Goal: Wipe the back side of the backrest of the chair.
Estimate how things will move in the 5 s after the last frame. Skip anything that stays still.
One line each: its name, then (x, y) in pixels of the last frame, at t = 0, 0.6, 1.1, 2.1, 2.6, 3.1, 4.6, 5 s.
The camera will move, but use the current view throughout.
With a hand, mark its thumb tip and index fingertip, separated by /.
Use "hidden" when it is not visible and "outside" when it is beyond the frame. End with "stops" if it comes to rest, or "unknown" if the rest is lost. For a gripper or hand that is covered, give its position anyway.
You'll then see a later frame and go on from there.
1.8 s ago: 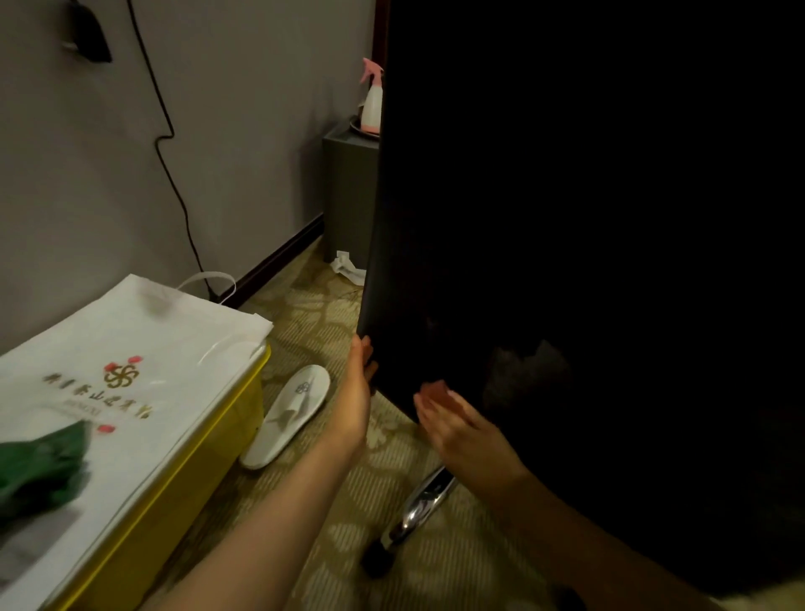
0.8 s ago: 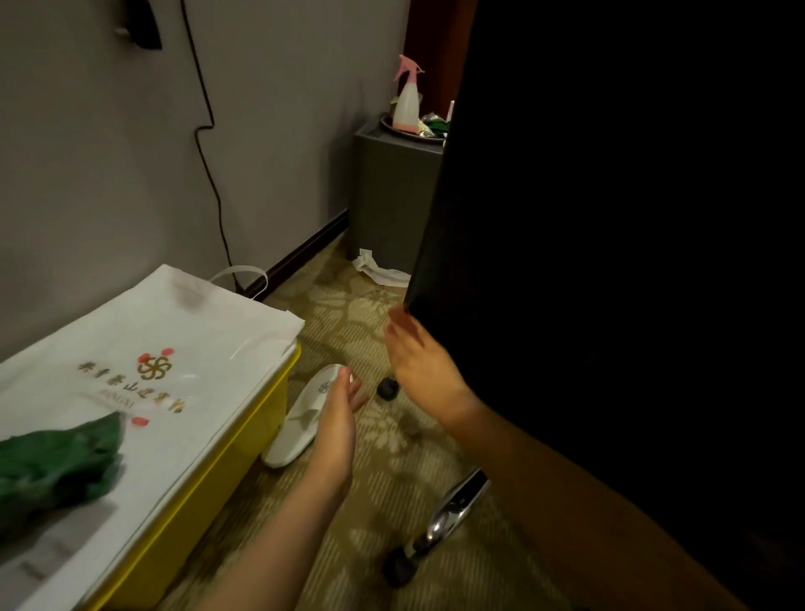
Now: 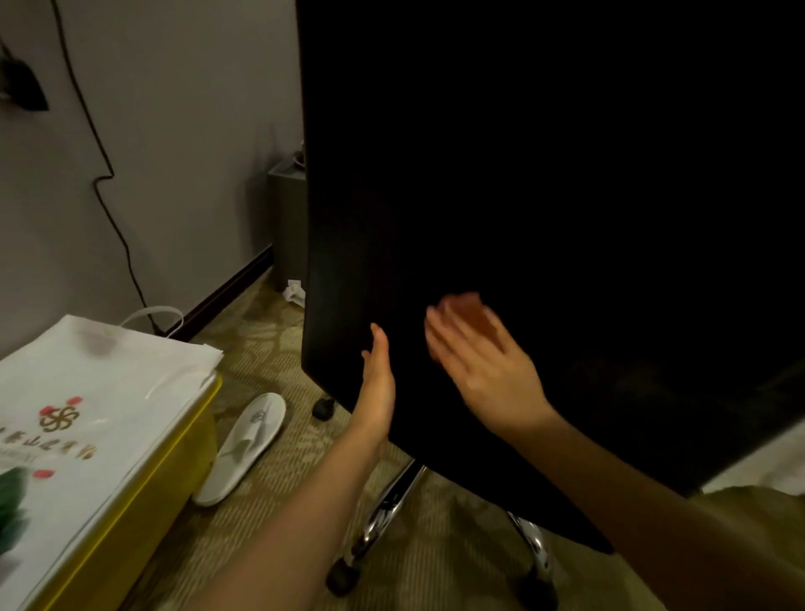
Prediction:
reddish-brown rag: (460, 315) (529, 302) (625, 322) (636, 338) (471, 476) (483, 455) (722, 349) outside
black leather swivel chair: (528, 277) (526, 284) (541, 277) (531, 274) (511, 312) (518, 285) (540, 253) (571, 247)
left hand: (384, 319)/(382, 332) (401, 324)/(386, 332) (480, 330)/(395, 327) (480, 334)/(393, 320) (474, 326)/(388, 312) (463, 326)/(384, 319) (584, 300)/(457, 307) outside/(611, 104)
right hand: (454, 354)/(438, 323) (506, 333)/(491, 294) (604, 349)/(575, 311) (598, 366)/(591, 319) (476, 510)/(457, 490) (495, 487)/(469, 458) (687, 381)/(663, 340) outside

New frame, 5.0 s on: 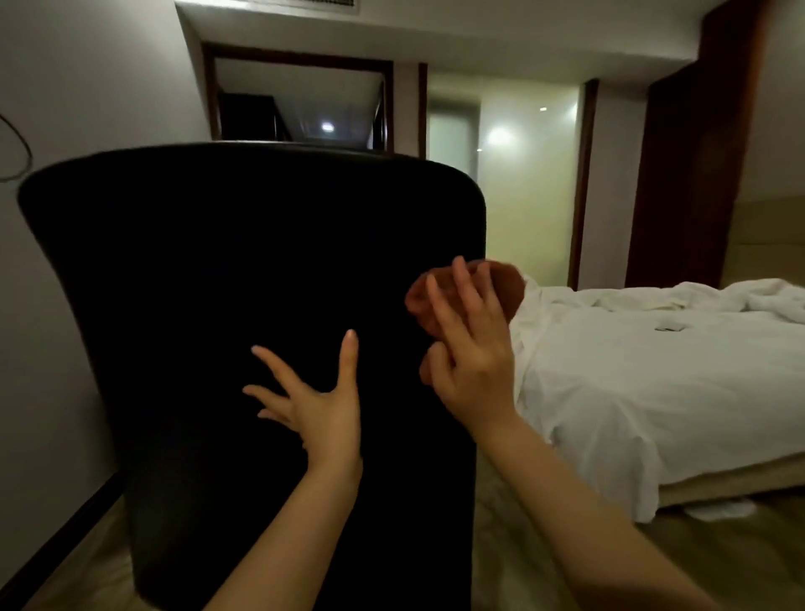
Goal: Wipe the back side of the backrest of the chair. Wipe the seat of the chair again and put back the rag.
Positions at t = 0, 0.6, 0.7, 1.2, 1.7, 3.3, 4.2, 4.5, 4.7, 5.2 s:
reddish-brown rag: (465, 296) (471, 345) (467, 424) (464, 475) outside (266, 551) (185, 371) (197, 321) (151, 284) (145, 214)
black leather swivel chair: (289, 416) (307, 411) (310, 403) (324, 428) (306, 436) (221, 469) (200, 406) (188, 379) (183, 344) (176, 297)
left hand: (343, 344)/(254, 342) (357, 341)/(261, 339) (366, 359)/(268, 350) (404, 460)/(312, 423) (355, 470)/(270, 426) (166, 463)/(140, 445) (107, 431)/(111, 421) (100, 392)/(109, 395) (75, 301)/(93, 300) (63, 261)/(84, 266)
right hand: (444, 327)/(442, 269) (471, 333)/(501, 300) (467, 411)/(489, 378) (479, 459)/(480, 432) (454, 609)/(439, 594) (286, 507)/(289, 499) (175, 359)/(176, 336) (200, 302)/(205, 295) (123, 284)/(128, 269) (129, 204)/(131, 190)

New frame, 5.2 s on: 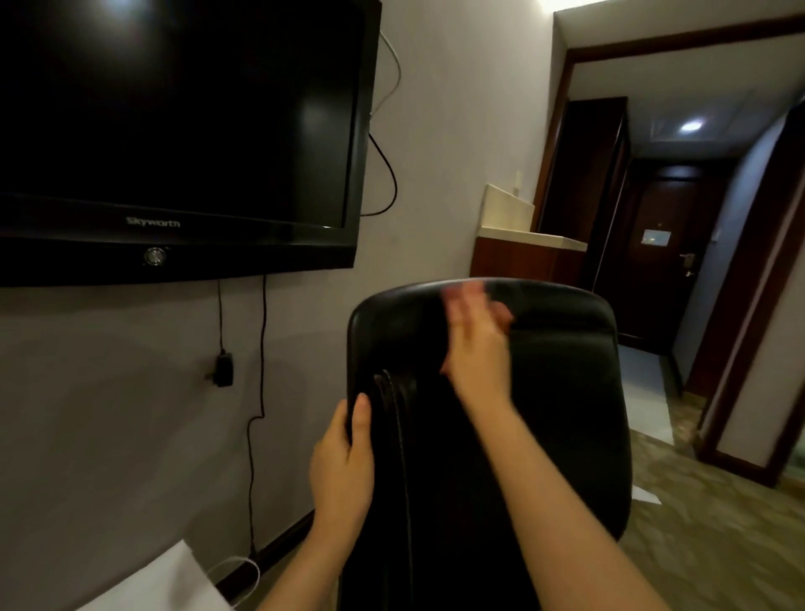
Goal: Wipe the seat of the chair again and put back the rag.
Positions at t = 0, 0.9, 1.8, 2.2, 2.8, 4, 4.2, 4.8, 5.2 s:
reddish-brown rag: (472, 315) (496, 286) (419, 467) (431, 449) (499, 508) (636, 419) (622, 387) (556, 414) (499, 492)
black leather swivel chair: (478, 504) (478, 485) (470, 525) (478, 549) (512, 535) (501, 503) (498, 499) (492, 523) (495, 542)
left hand: (362, 399)/(384, 400) (353, 358)/(381, 384) (356, 361)/(385, 382) (397, 384)/(390, 373) (468, 437)/(461, 385) (516, 414)/(504, 367) (514, 415)/(505, 368) (524, 419)/(519, 374) (444, 412)/(417, 358)
right hand: (458, 303)/(466, 276) (485, 270)/(480, 260) (391, 490)/(390, 451) (405, 458)/(417, 416) (439, 522)/(459, 472) (641, 411)/(629, 406) (624, 375)/(614, 366) (537, 411)/(546, 387) (480, 514)/(485, 469)

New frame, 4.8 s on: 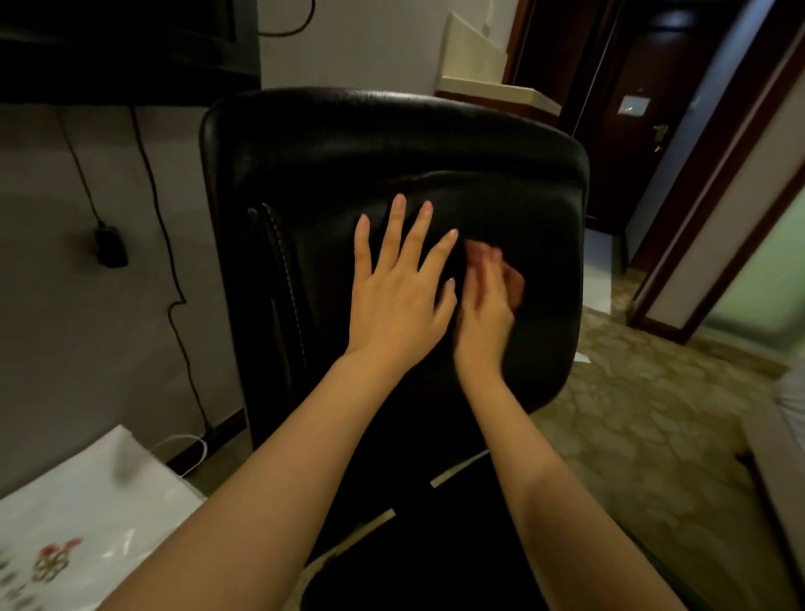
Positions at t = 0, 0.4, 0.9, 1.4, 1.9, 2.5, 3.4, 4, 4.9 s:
reddish-brown rag: (493, 273) (421, 359) (441, 566) outside outside (636, 591) (351, 574) (335, 598) (349, 546)
black leather swivel chair: (409, 391) (414, 408) (433, 498) (436, 503) (439, 482) (436, 466) (436, 472) (422, 465) (440, 462)
left hand: (452, 277)/(449, 223) (344, 269)/(302, 197) (395, 480)/(406, 418) outside outside/(392, 590) (394, 598)/(388, 564) (301, 581)/(305, 569) (289, 587)/(296, 578) (315, 604)/(318, 580)
right hand: (472, 269)/(485, 243) (397, 382)/(406, 337) (412, 584)/(411, 533) outside outside (610, 578)/(603, 551) outside outside (396, 499)/(364, 521)

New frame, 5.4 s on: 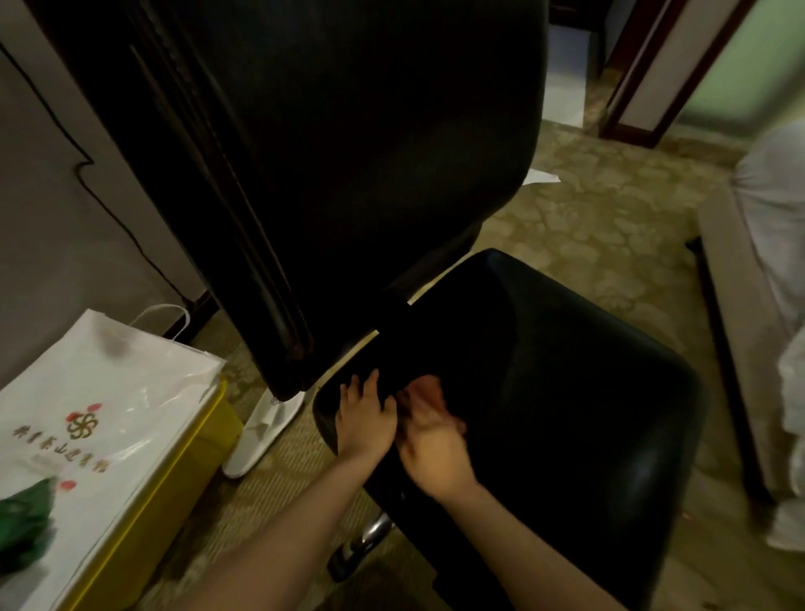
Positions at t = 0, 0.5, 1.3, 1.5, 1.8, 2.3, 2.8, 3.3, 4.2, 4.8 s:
reddish-brown rag: (428, 399) (525, 394) (634, 459) (691, 448) (660, 526) (590, 554) (473, 527) (663, 608) (547, 574) (421, 523)
black leather swivel chair: (409, 283) (421, 298) (443, 314) (446, 314) (452, 309) (480, 307) (513, 330) (511, 387) (530, 399) (524, 404)
left hand: (387, 392)/(372, 364) (452, 395)/(440, 366) (519, 407)/(507, 376) (515, 412)/(503, 381) (549, 416)/(534, 376) (572, 454)/(563, 411) (536, 482)/(533, 429) (503, 507)/(501, 446) (457, 522)/(465, 462) (444, 488)/(453, 462)
right hand: (398, 434)/(392, 419) (500, 398)/(496, 387) (605, 471)/(587, 444) (676, 441)/(669, 421) (627, 526)/(628, 496) (556, 552)/(554, 519) (438, 564)/(443, 517) (617, 589)/(629, 560) (527, 597)/(523, 560) (359, 541)/(361, 513)

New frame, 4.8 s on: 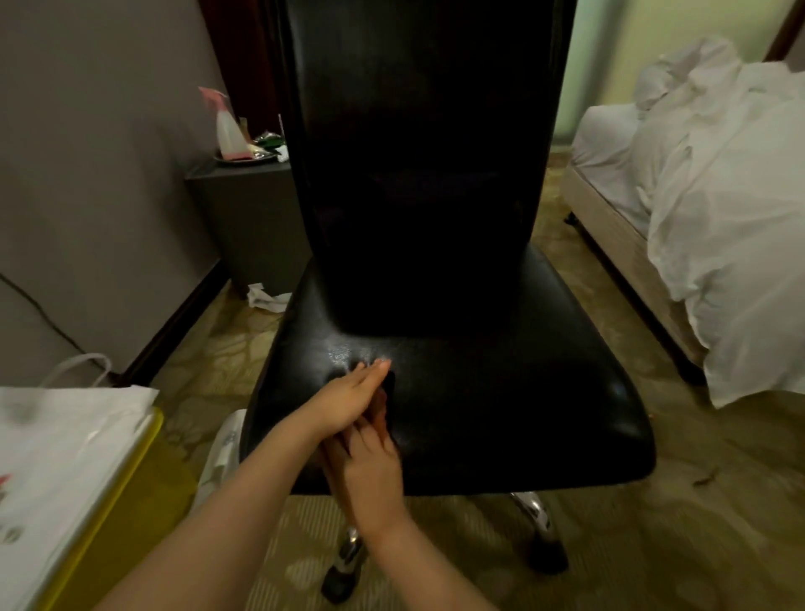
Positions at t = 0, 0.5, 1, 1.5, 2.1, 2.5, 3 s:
reddish-brown rag: (375, 413) (411, 441) (383, 464) (250, 429) (428, 324) (302, 368) outside
black leather swivel chair: (428, 271) (411, 272) (412, 275) (405, 267) (410, 264) (403, 258) hidden
left hand: (384, 366)/(392, 357) (303, 360)/(313, 351) (266, 338)/(280, 342) (246, 338)/(278, 336) (295, 368)/(300, 354) (280, 352)/(305, 359) outside
right hand: (318, 447)/(314, 423) (385, 470)/(371, 437) (403, 491)/(365, 479) (240, 469)/(242, 459) (402, 334)/(398, 334) (285, 362)/(268, 342) outside

